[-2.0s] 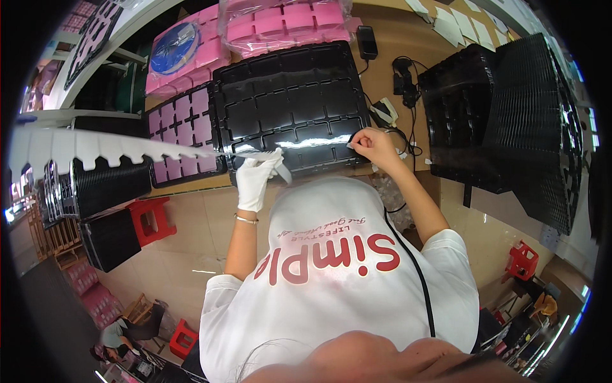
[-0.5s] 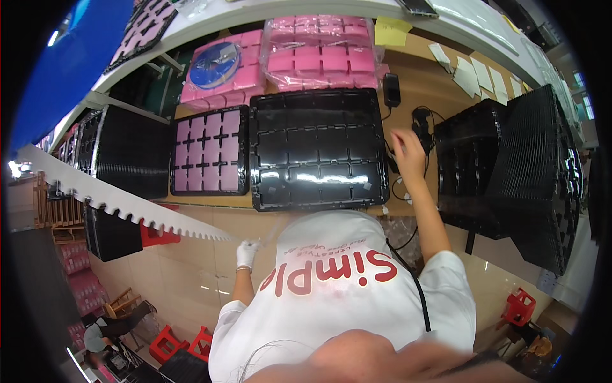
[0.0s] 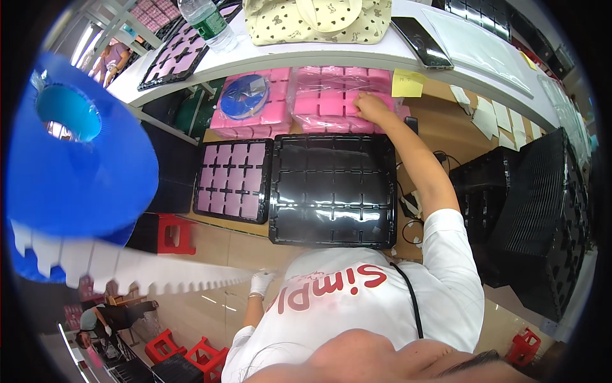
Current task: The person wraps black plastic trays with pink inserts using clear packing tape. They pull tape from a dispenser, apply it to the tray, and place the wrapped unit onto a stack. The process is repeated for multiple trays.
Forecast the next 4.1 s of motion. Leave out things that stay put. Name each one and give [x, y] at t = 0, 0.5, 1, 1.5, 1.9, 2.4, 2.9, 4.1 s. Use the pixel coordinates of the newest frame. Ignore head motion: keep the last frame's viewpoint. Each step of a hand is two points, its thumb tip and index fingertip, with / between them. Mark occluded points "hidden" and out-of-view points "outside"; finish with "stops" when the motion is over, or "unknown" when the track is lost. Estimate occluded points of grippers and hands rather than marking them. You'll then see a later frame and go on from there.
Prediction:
white notched adhesive tape strip: [153, 271] [275, 187] stops
pink foam insert sheet: [339, 96] [337, 98] [343, 106] [344, 134] [333, 183] stops
left hand: [277, 271]/[271, 276] [230, 240]/[227, 230] [269, 125]/[293, 127] [288, 147]/[289, 147] [276, 213]/[272, 212] [279, 223]/[272, 219] [280, 221]/[271, 218] [295, 160]/[289, 147]
right hand: [358, 116]/[357, 108] [351, 93]/[353, 91] [375, 116]/[387, 110] [390, 160]/[394, 155] [381, 225]/[389, 215] [385, 225]/[392, 217] [385, 225]/[394, 216] [381, 161]/[385, 146]

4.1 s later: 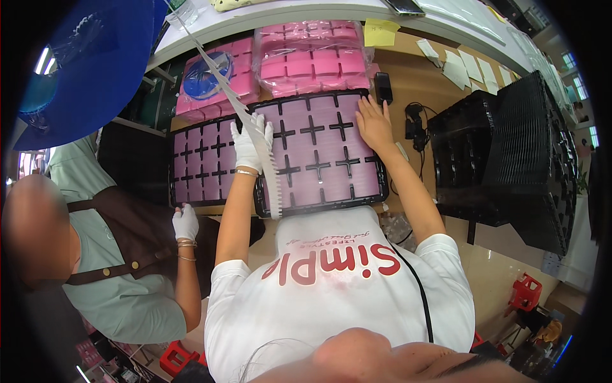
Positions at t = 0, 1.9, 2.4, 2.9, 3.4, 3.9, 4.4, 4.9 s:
white notched adhesive tape strip: [247, 120] [247, 120] [247, 120] [247, 120] [247, 120] [247, 143] [230, 132] [288, 107]
pink foam insert sheet: [316, 148] [187, 154] [206, 162] stops
black plastic tray: [318, 150] [188, 156] [206, 164] stops
left hand: [269, 129]/[261, 116] [151, 199]/[149, 200] [213, 172]/[208, 168] [253, 184]/[242, 165] [243, 192]/[245, 185] [232, 169]/[237, 164] [237, 156]/[234, 147] [238, 132]/[234, 140]
right hand: [358, 116]/[360, 102] [400, 175]/[401, 161] [397, 189]/[404, 176] [380, 179]/[385, 162] [374, 171]/[374, 158] [285, 215]/[278, 204] [300, 184]/[300, 187] [305, 191]/[305, 192]

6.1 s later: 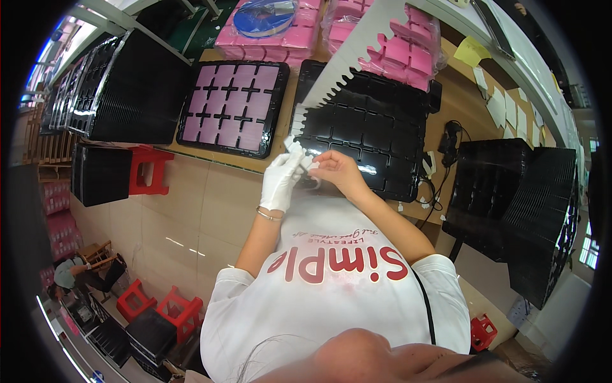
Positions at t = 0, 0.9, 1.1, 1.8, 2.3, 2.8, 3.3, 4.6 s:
white notched adhesive tape strip: [335, 72] [310, 58] [317, 83] [346, 101] [329, 92] [344, 106] [334, 111] [348, 97]
small white tape tab: [313, 166] [327, 71] [325, 73] [319, 78] [350, 156] hidden hidden hidden
left hand: [298, 152]/[300, 154] [272, 149]/[275, 150] [255, 150]/[258, 153] [280, 155]/[282, 160] [282, 156]/[283, 158] [281, 154]/[284, 159] [279, 161]/[281, 165] [305, 165]/[303, 166]
right hand: [313, 172]/[315, 162] [333, 71]/[331, 71] [330, 75]/[332, 75] [321, 76]/[326, 75] [345, 142]/[337, 143] [304, 178]/[307, 175] [309, 162]/[314, 160] [319, 164]/[320, 161]

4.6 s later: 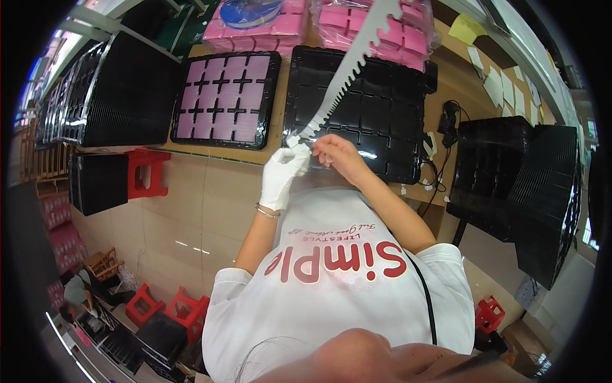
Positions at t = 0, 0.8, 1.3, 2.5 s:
white notched adhesive tape strip: [344, 75] [301, 70] [282, 80] [288, 76]
left hand: [303, 153]/[302, 154] [335, 120]/[335, 126] [332, 129]/[331, 135] [335, 130]/[334, 135]
right hand: [318, 150]/[319, 147] [360, 153]/[365, 150] [398, 82]/[403, 82] [396, 90]/[398, 91]

